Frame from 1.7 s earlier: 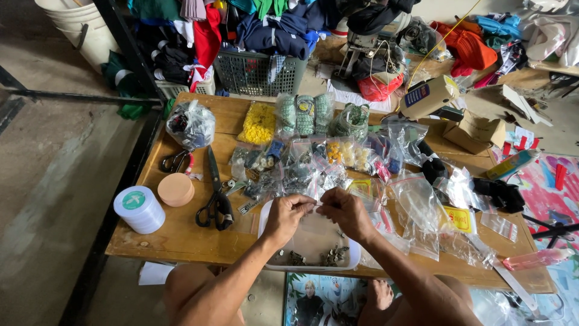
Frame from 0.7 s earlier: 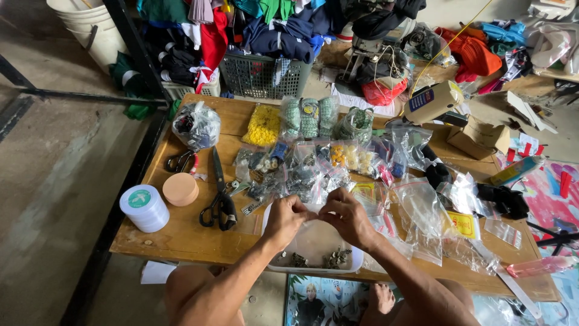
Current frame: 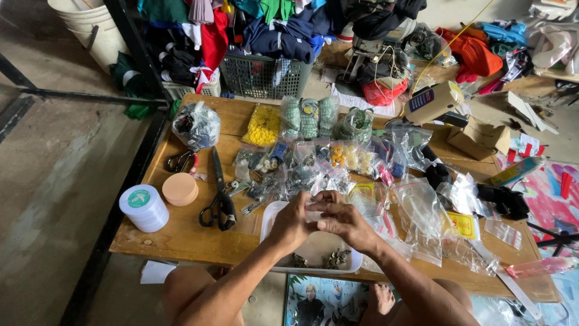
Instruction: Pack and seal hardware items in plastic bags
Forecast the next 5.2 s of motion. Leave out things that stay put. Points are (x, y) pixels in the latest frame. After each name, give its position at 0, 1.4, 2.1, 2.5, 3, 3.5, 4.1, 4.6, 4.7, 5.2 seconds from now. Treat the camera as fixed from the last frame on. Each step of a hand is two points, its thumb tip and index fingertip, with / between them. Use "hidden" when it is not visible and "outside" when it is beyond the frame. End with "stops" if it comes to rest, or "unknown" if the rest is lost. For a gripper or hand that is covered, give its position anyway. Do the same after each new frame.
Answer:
small clear zip bag: (313, 215) (299, 199) (295, 204) (295, 206) (297, 208) (297, 211) (309, 219) (309, 207) (299, 198) (306, 209)
bunch of small metal hardware pieces: (337, 259) (337, 259) (337, 259) (337, 259) (322, 258) (317, 237) (321, 211) hidden hidden hidden
left hand: (325, 228)/(313, 204) (303, 209)/(294, 188) (309, 212)/(301, 196) (308, 213)/(303, 198) (311, 218)/(305, 201) (314, 223)/(310, 204) (325, 233)/(320, 215) (314, 209)/(307, 196) (310, 204)/(299, 188) (314, 210)/(308, 198)
right hand: (313, 228)/(306, 214) (319, 203)/(321, 204) (310, 231)/(296, 229) (330, 246)/(323, 247) (320, 259)/(323, 256) (319, 247)/(315, 238) (319, 217)/(309, 210) (328, 206)/(324, 202) (325, 210)/(323, 210) (316, 205)/(313, 204)

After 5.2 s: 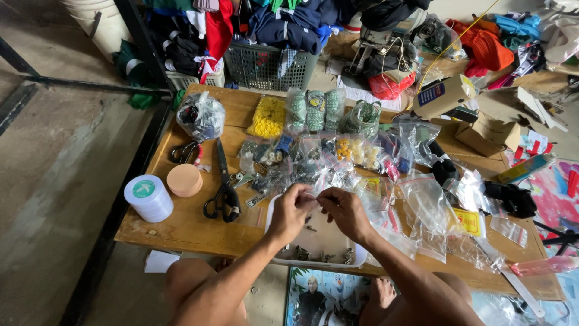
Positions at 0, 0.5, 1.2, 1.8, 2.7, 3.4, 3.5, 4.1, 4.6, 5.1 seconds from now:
small clear zip bag: (312, 206) (312, 216) (314, 219) (311, 202) hidden hidden hidden hidden hidden hidden
small clear zip bag: hidden hidden hidden hidden (368, 206) (340, 227) (337, 227) (322, 211) (321, 220) (317, 222)
left hand: (320, 206)/(314, 194) (319, 201)/(318, 201) (316, 209)/(317, 212) (309, 200)/(305, 188) (297, 193)/(298, 186) (329, 221)/(341, 216) (332, 225)/(337, 220) (326, 212)/(311, 213) (331, 224)/(315, 219) (324, 221)/(315, 217)
right hand: (322, 202)/(319, 200) (323, 203)/(322, 200) (321, 211)/(318, 208) (320, 195)/(317, 203) (365, 217)/(371, 215) (335, 206)/(337, 216) (330, 210)/(327, 217) (330, 216)/(325, 209) (324, 224)/(322, 217) (321, 225)/(319, 223)

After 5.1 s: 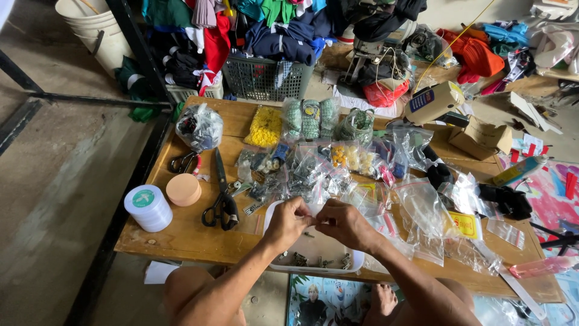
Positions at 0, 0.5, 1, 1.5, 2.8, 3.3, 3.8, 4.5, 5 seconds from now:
small clear zip bag: (314, 223) (313, 213) (311, 221) (305, 206) (307, 213) (311, 215) (301, 209) (307, 215) (304, 211)
cluster of dark metal hardware pieces: (299, 260) (299, 260) (299, 260) (299, 260) (318, 203) (317, 215) hidden hidden hidden
few small metal hardware pieces: hidden hidden hidden hidden (317, 247) (317, 247) (317, 245) (325, 208) hidden
left hand: (321, 221)/(312, 218) (324, 229)/(316, 204) (325, 226)/(323, 213) (303, 213)/(301, 201) (319, 223)/(316, 206) (327, 223)/(321, 208) (320, 221)/(313, 203) (321, 229)/(316, 211) (318, 221)/(312, 207)
right hand: (318, 226)/(316, 223) (319, 223)/(316, 219) (316, 217)/(310, 214) (322, 203)/(316, 200) (321, 206)/(323, 198) (321, 207)/(320, 201) (316, 249)/(314, 244) (329, 214)/(325, 208) (326, 225)/(322, 217)

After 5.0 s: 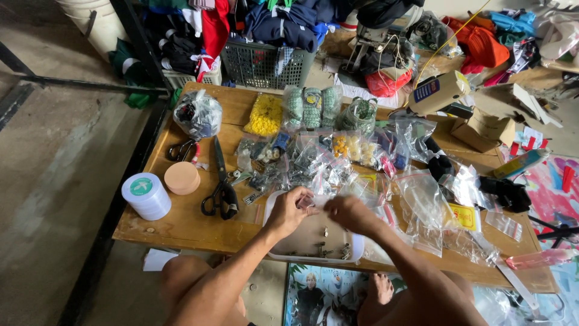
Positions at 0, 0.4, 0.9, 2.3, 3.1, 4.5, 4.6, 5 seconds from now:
small clear zip bag: (306, 203) (304, 205) (313, 213) (312, 213) (305, 206) hidden hidden hidden
small clear zip bag: hidden hidden hidden hidden hidden (360, 185) (365, 181) (323, 194)
small silver metal piece: (326, 232) (321, 229) (318, 209) hidden hidden hidden hidden hidden
left hand: (320, 213)/(314, 198) (319, 213)/(313, 198) (330, 225)/(324, 211) (323, 196)/(323, 201) (306, 197)/(307, 200) (293, 193)/(296, 193) (294, 192)/(298, 193) (321, 196)/(319, 188)
right hand: (328, 217)/(323, 209) (325, 233)/(322, 230) (322, 210)/(312, 205) (323, 202)/(322, 203) (307, 207)/(305, 206) (360, 184)/(363, 179) (365, 175)/(367, 173) (332, 190)/(332, 184)

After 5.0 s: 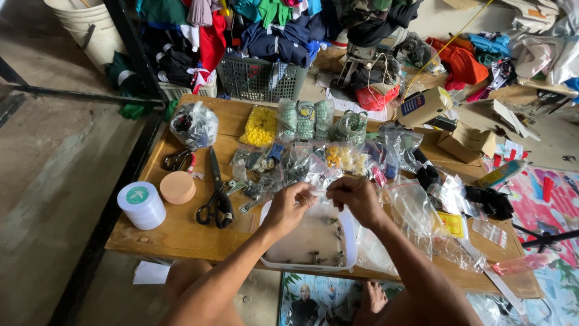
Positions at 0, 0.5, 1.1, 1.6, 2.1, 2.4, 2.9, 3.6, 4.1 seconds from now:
small clear zip bag: (320, 198) (318, 208) (316, 213) (316, 217) (317, 214) (320, 219) (319, 222) (316, 219) (315, 218)
left hand: (318, 200)/(316, 192) (322, 202)/(320, 205) (326, 211)/(315, 211) (323, 217)/(311, 213) (325, 216)/(315, 215) (334, 233)/(325, 219) (317, 232)/(316, 219) (320, 228)/(319, 220) (334, 230)/(323, 220)
right hand: (329, 194)/(329, 189) (324, 207)/(324, 194) (323, 210)/(319, 208) (321, 216)/(317, 212) (322, 215)/(319, 213) (324, 217)/(323, 220) (320, 224)/(318, 223) (318, 213)/(313, 212) (326, 210)/(320, 206)

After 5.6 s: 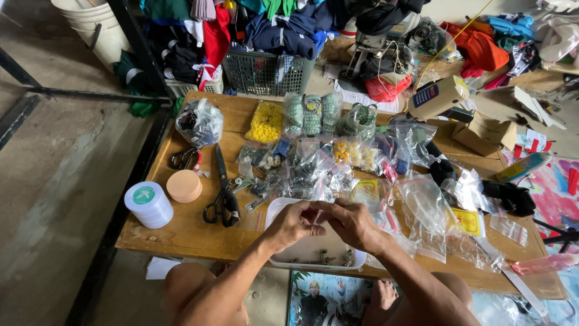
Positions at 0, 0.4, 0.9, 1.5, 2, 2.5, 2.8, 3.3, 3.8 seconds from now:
small clear zip bag: (313, 217) (311, 217) (307, 211) (302, 209) (302, 215) (303, 214) (310, 214) stops
small metal clips: (324, 256) (324, 256) (324, 256) (324, 256) (318, 250) (324, 226) (321, 206) (316, 209) (317, 213)
left hand: (335, 234)/(329, 215) (329, 230)/(320, 212) (324, 222)/(313, 206) (321, 221)/(310, 203) (318, 226)/(309, 210) (317, 222)/(308, 206) (324, 227)/(313, 212) (327, 225)/(316, 210) (326, 227)/(318, 210)
right hand: (323, 218)/(313, 214) (328, 226)/(309, 194) (339, 226)/(327, 216) (336, 261)/(319, 235) (323, 246)/(319, 244) (326, 232)/(321, 229) (324, 207)/(326, 198) (322, 210)/(318, 206) (320, 216)/(318, 211)

